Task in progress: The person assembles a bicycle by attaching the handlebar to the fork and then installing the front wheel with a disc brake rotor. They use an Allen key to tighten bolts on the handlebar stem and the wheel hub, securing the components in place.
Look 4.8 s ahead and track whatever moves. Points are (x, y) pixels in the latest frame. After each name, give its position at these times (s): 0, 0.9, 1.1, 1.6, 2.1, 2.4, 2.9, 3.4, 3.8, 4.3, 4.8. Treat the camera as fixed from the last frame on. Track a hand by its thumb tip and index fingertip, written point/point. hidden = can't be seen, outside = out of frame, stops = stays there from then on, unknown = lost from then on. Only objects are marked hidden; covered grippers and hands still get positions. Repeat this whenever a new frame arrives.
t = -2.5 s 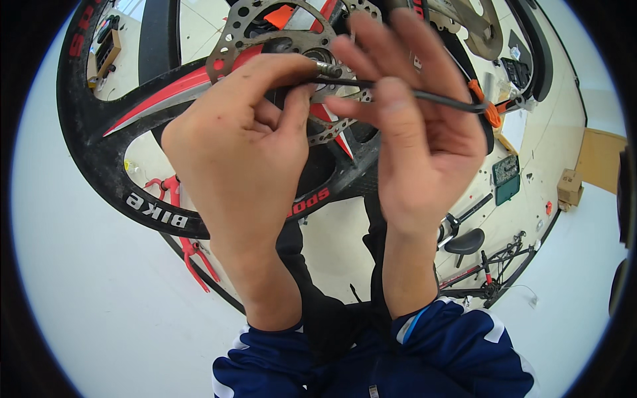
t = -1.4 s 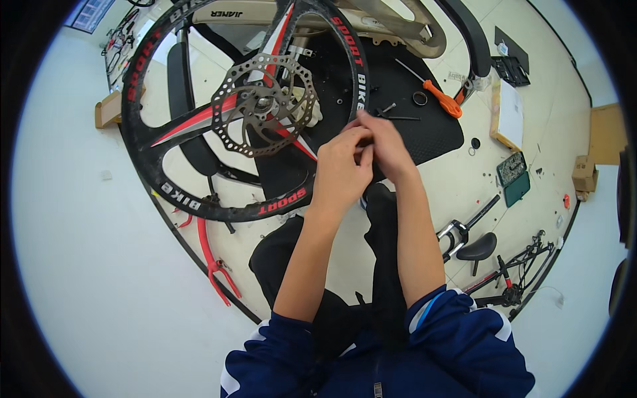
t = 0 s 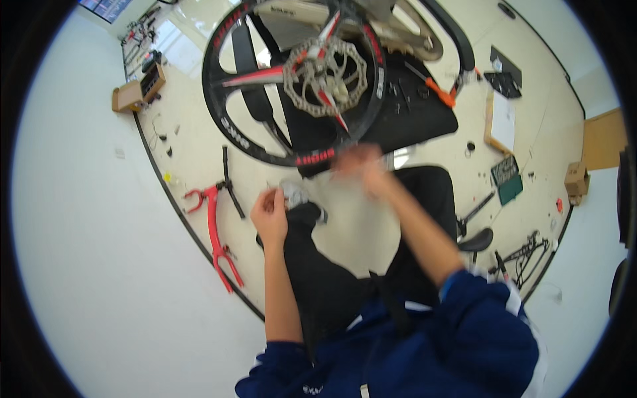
silver disc brake rotor: (324, 77) (328, 70) (319, 72) (315, 73) (324, 71) (330, 176) (330, 176) (330, 176) (330, 176) (323, 180) (321, 181)
left hand: (280, 189)/(281, 189) (291, 187)/(292, 188) (293, 187)/(294, 188) (299, 185)/(299, 185) (303, 186)/(303, 186) (296, 190)/(294, 192) (316, 180)/(323, 178) (374, 199)/(376, 200) (375, 192)/(374, 195) (354, 182)/(349, 184) (358, 180)/(354, 180)
right hand: (348, 155)/(344, 156) (337, 36)/(331, 40) (350, 91)/(346, 93) (367, 92)/(367, 86) (333, 41)/(330, 45) (349, 252)/(347, 246) (384, 140)/(383, 132) (385, 162)/(385, 160) (379, 190)/(385, 181) (358, 188)/(366, 177) (358, 188)/(360, 160)

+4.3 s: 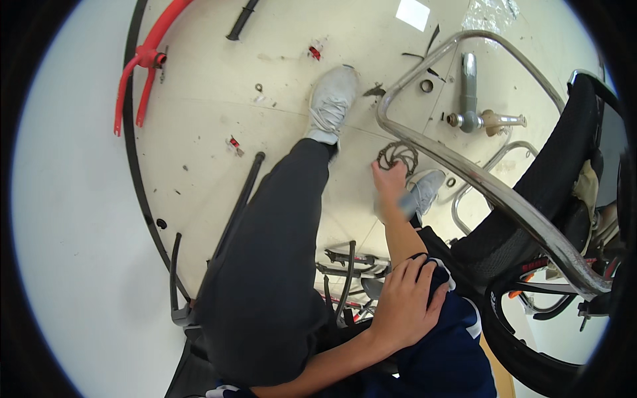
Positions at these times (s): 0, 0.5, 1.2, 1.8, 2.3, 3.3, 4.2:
silver disc brake rotor: (397, 159) (397, 162) (387, 175) outside hidden hidden hidden
left hand: (444, 286)/(434, 264) (448, 291)/(440, 266) (456, 306)/(450, 291) (437, 326)/(430, 313) (396, 303)/(385, 285) (371, 349)/(373, 330) (395, 369)/(404, 343)
right hand: (378, 163)/(396, 163) (379, 163)/(414, 151) (385, 163)/(395, 170) (436, 312)/(433, 312) (571, 282)/(574, 298) (404, 244)/(412, 243) (414, 131)/(418, 131)

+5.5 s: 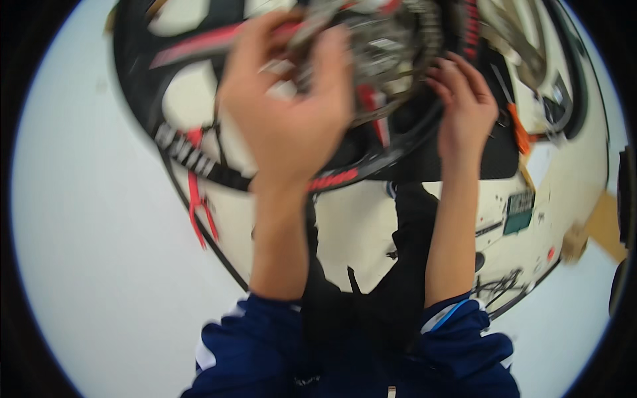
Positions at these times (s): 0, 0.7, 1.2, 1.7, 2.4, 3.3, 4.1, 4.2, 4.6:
silver disc brake rotor: (373, 55) outside hidden hidden outside (366, 38) (375, 35) (376, 33) (368, 34)
small silver rotor bolt: hidden hidden hidden hidden hidden hidden hidden (426, 22) (417, 39)
left hand: (348, 31)/(313, 10) (417, 41)/(396, 36) unknown
right hand: (448, 65)/(448, 55) (475, 75)/(466, 60) (465, 53)/(452, 43) (431, 3)/outside (441, 86)/(440, 78) (441, 51)/(438, 42) (445, 32)/(441, 20) (441, 34)/(443, 19) (426, 51)/(432, 33)

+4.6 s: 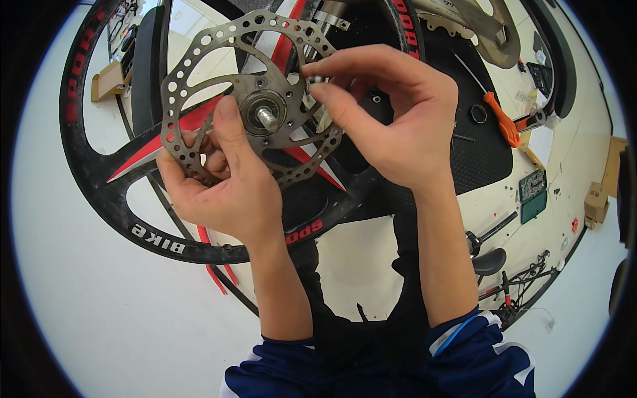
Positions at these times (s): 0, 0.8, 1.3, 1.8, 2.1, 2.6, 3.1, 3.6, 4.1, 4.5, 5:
silver disc brake rotor: (259, 102) (259, 103) (257, 107) (254, 107) (254, 107) (258, 107) (260, 100) (263, 102) (264, 103) (272, 99) (261, 100)
small silver rotor bolt: (316, 80) (287, 96) (290, 94) (287, 93) (291, 91) (293, 92) (297, 89) (292, 92) stops
left hand: (226, 96)/(209, 134) (225, 98)/(209, 121) (229, 94)/(211, 121) (233, 96)/(210, 122) (233, 93)/(212, 123) (233, 93)/(213, 121) (237, 91)/(212, 122) (221, 111)/(224, 124) (248, 140)/(232, 130) (262, 155)/(263, 149) (259, 154)/(257, 144)
right hand: (326, 92)/(323, 68) (307, 103)/(295, 85) (310, 103)/(309, 88) (302, 99)/(312, 92) (297, 95)/(309, 89) (307, 103)/(307, 85) (318, 94)/(341, 94) (436, 137)/(436, 128) (436, 138)/(436, 128) (440, 137)/(440, 126) (447, 123)/(449, 114)

